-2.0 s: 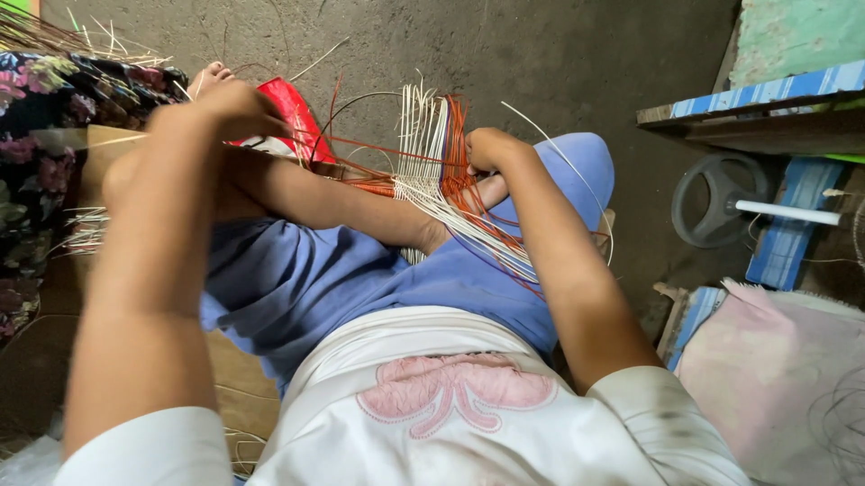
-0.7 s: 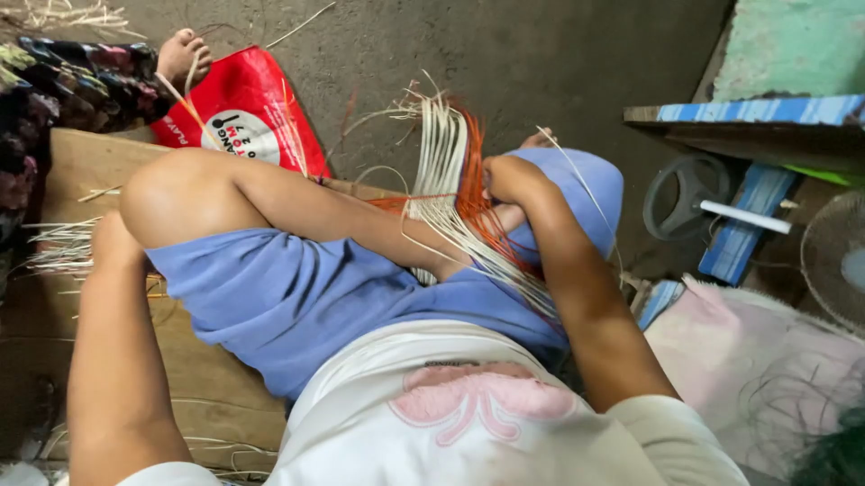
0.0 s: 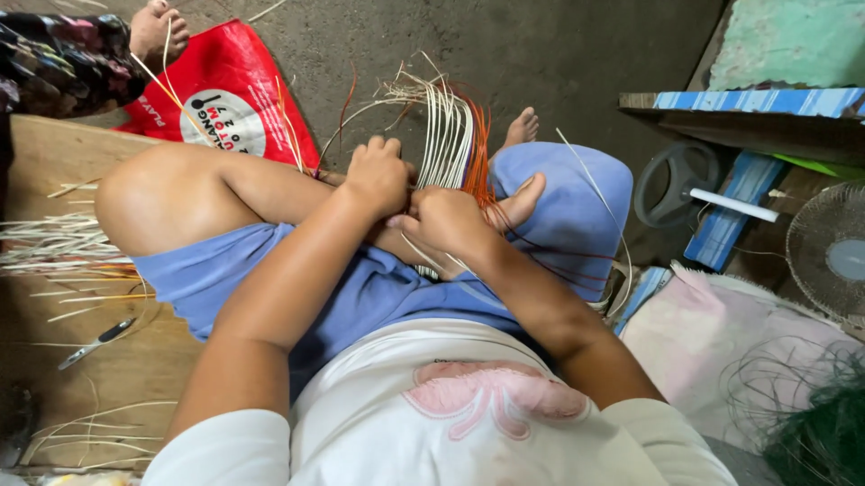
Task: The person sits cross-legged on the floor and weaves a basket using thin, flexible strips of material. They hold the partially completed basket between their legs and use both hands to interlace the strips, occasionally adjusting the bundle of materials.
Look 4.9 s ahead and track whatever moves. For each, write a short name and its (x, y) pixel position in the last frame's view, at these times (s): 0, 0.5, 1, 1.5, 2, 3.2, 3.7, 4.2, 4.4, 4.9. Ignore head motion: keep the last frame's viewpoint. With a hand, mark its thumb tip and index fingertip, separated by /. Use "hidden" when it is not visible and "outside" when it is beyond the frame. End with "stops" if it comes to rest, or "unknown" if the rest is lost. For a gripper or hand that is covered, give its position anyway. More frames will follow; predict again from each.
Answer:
partly woven basket of white and orange strips: (443, 186) (432, 193) (437, 202) (443, 204) (436, 200) (436, 194) (440, 199) (433, 198) stops
right hand: (392, 223)/(413, 220) (418, 213)/(426, 211) (432, 197)/(425, 193) (447, 140)/(440, 130) (416, 174)/(424, 171) (428, 206)/(434, 207) (443, 121)/(445, 124) (418, 175)/(421, 174) (415, 200)/(418, 195) (426, 199)/(442, 200)

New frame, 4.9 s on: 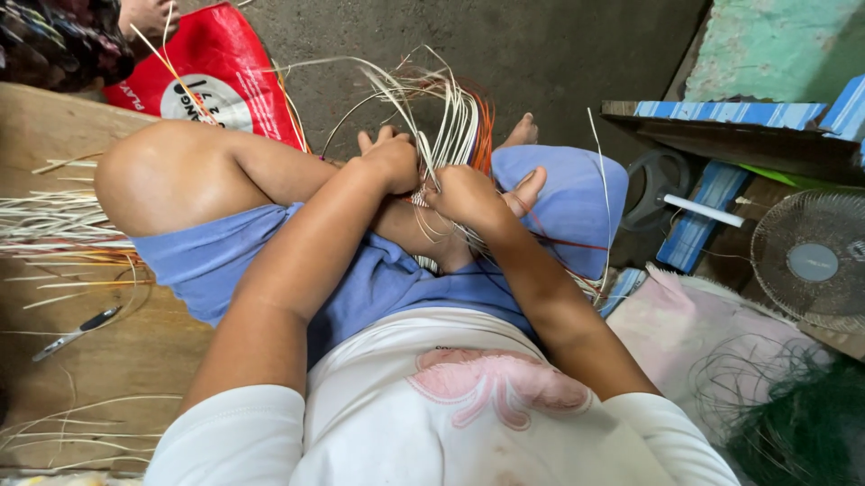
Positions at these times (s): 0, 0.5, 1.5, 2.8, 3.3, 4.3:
partly woven basket of white and orange strips: (432, 186) (442, 193) (440, 195) (445, 193) stops
left hand: (421, 172)/(412, 168) (423, 175)/(411, 163) (426, 167)/(420, 157) (426, 166)/(427, 157) (441, 175)/(431, 167) (445, 178)/(437, 152)
right hand: (425, 194)/(441, 195) (441, 105)/(437, 104) (430, 169)/(437, 167) (445, 178)/(450, 174) (448, 179)/(458, 186) (442, 189)/(449, 190)

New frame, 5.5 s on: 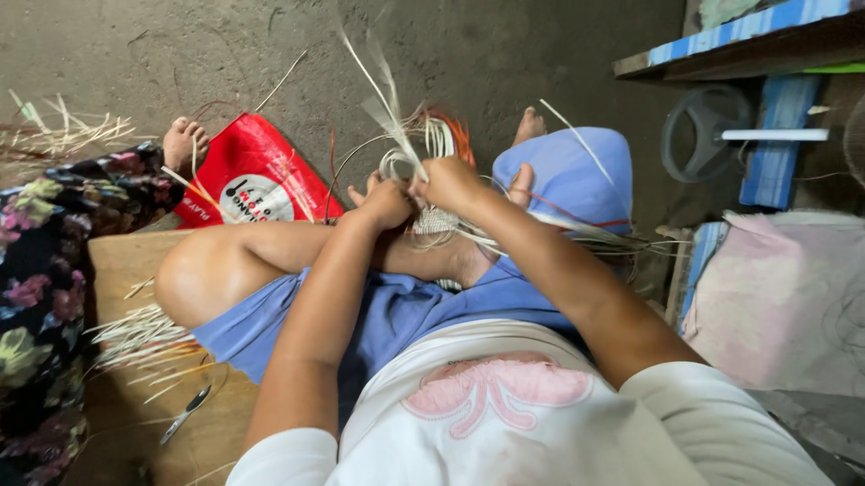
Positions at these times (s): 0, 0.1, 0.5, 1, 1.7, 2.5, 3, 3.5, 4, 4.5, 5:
left hand: (416, 197)/(411, 189) (417, 197)/(407, 181) (423, 201)/(415, 183) (430, 205)/(417, 180) (425, 198)/(423, 182) (434, 206)/(425, 189) (427, 200)/(420, 182) (430, 198)/(425, 180) (421, 160)/(407, 169) (334, 37)/(330, 46) (192, 56)/(220, 63)
right hand: (413, 190)/(426, 185) (411, 205)/(423, 204) (418, 195)/(427, 187) (417, 147)/(423, 143) (411, 211)/(413, 204) (429, 135)/(430, 129) (419, 227)/(434, 217) (444, 224)/(450, 212) (415, 177)/(417, 177) (498, 196)/(432, 250) outside/(619, 3)

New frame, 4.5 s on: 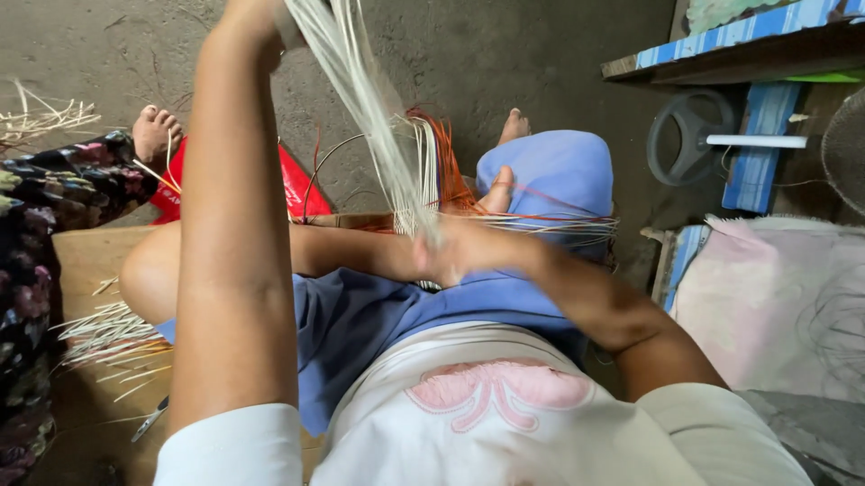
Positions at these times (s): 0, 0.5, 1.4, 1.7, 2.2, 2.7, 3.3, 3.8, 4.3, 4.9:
partly woven basket of white and orange strips: (426, 211) (412, 213) (396, 212) (413, 206) (411, 205) (407, 204) (402, 204) (409, 203) stops
left hand: (327, 26)/(323, 35) (181, 39)/(209, 48) (402, 118)/(408, 114) (406, 207)/(405, 200) (410, 225)/(414, 192) (428, 99)/(426, 125) (361, 178)/(330, 165) (402, 190)/(393, 182) stops
right hand: (488, 191)/(421, 244) outside/(611, 4) (260, 466)/(244, 443) (425, 171)/(411, 156) (435, 240)/(405, 224) unknown

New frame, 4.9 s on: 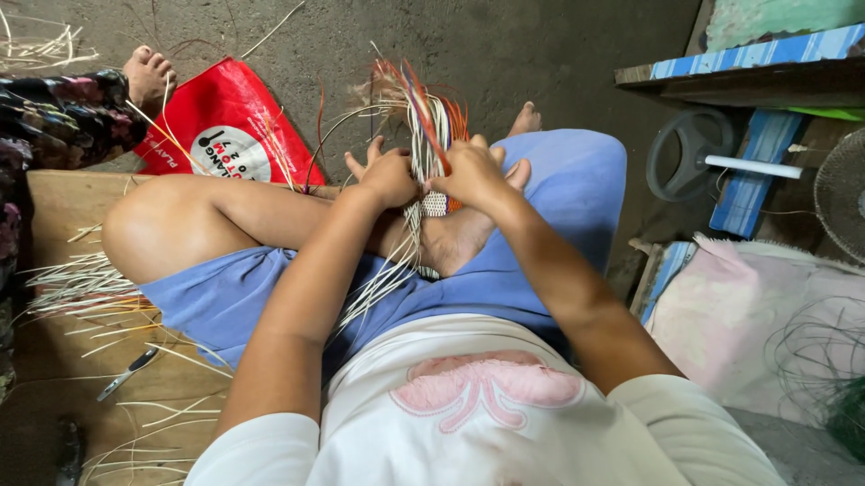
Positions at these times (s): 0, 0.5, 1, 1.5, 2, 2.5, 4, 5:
left hand: (428, 184)/(419, 170) (429, 185)/(419, 166) (430, 182)/(421, 160) (426, 183)/(424, 165) (431, 188)/(428, 166) (436, 184)/(434, 162) (441, 185)/(433, 164) (454, 187)/(446, 188)
right hand: (429, 181)/(447, 173) (428, 147)/(442, 139) (439, 199)/(453, 191) (437, 176)/(453, 170) (433, 157)/(451, 153) (441, 201)/(455, 193) (443, 191)/(457, 182) (456, 207)/(469, 199)

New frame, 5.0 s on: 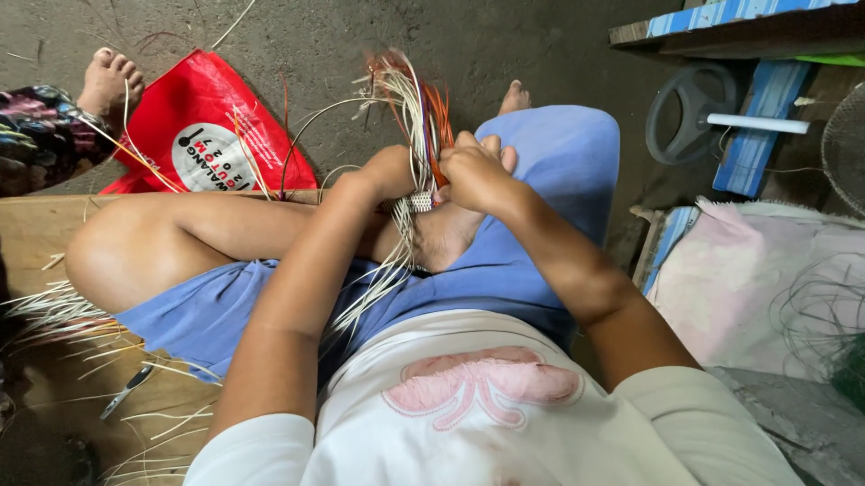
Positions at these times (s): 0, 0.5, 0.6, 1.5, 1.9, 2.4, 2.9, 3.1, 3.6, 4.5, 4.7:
right hand: (442, 194)/(456, 184) (435, 172)/(447, 158) (433, 175)/(448, 165) (439, 182)/(451, 175) (429, 144)/(447, 140) (439, 168)/(451, 161) (437, 149)/(453, 137) (440, 163)/(457, 153) (444, 162)/(457, 160) (453, 178)/(462, 169) (444, 140)/(455, 131)

